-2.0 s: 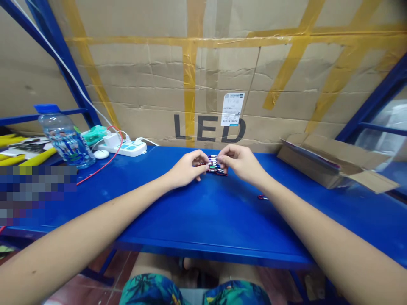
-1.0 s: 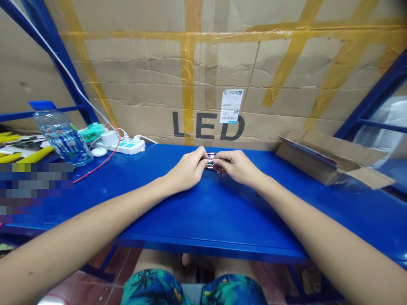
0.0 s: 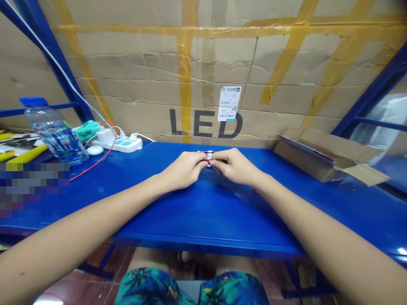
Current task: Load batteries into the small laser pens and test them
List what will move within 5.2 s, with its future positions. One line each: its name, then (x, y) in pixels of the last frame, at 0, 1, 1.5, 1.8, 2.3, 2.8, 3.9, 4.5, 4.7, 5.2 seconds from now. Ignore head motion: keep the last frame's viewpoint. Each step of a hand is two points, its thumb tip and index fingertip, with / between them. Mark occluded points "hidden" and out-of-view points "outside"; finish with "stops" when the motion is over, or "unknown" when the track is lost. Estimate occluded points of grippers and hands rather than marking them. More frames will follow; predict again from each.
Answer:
red laser pen: (209, 163) (210, 161) (205, 156) (206, 157) (203, 155) (205, 161) (209, 162) (210, 157) (212, 157) (207, 149)
red carabiner clip: (256, 191) (256, 191) (261, 193) (262, 194) (250, 188) (218, 163) hidden hidden hidden (223, 152)
left hand: (207, 162)/(209, 167) (208, 164)/(210, 164) (206, 157)/(208, 158) (207, 159)/(209, 159) (205, 157)/(206, 157) (212, 164)/(210, 161) (204, 164)/(206, 166) (206, 156)/(207, 159) (209, 157)/(208, 161) (201, 151)/(201, 149)
right hand: (212, 162)/(217, 171) (212, 166)/(220, 172) (253, 200)/(257, 194) (258, 197)/(258, 189) (260, 194)/(253, 191) (217, 162)/(217, 159) (212, 165)/(216, 169) (217, 158)/(221, 167) (215, 159)/(216, 168) (221, 150)/(225, 158)

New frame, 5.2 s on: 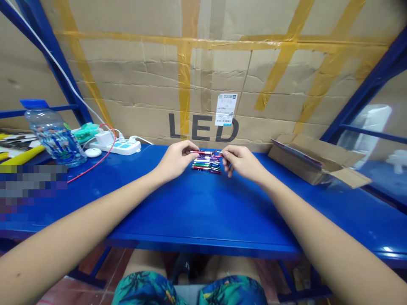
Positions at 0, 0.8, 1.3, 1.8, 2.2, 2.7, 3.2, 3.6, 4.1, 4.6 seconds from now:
red laser pen: (205, 152) (207, 167) (207, 170) (206, 169) (207, 171) (208, 170) (209, 170) (209, 169) (210, 167) (210, 165)
left hand: (199, 154)/(199, 152) (211, 171)/(214, 170) (187, 135)/(205, 148) (191, 136)/(205, 152) stops
right hand: (219, 153)/(222, 161) (212, 174)/(212, 178) (210, 176)/(207, 180) (211, 176)/(207, 181) (212, 176)/(208, 181) (214, 176)/(208, 181) (215, 177)/(209, 181) (214, 176)/(209, 180) (212, 172)/(211, 177) (214, 170)/(212, 177)

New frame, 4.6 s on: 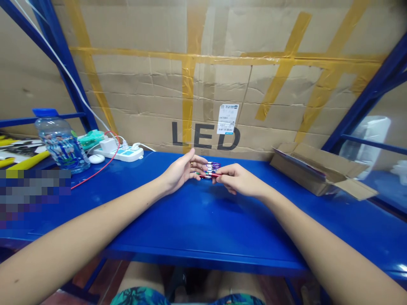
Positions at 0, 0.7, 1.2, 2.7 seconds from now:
red laser pen: (212, 175) (212, 177) (212, 176) (211, 184)
left hand: (196, 146)/(208, 163) (191, 142)/(207, 159) (190, 143)/(208, 158) (204, 183)/(203, 184)

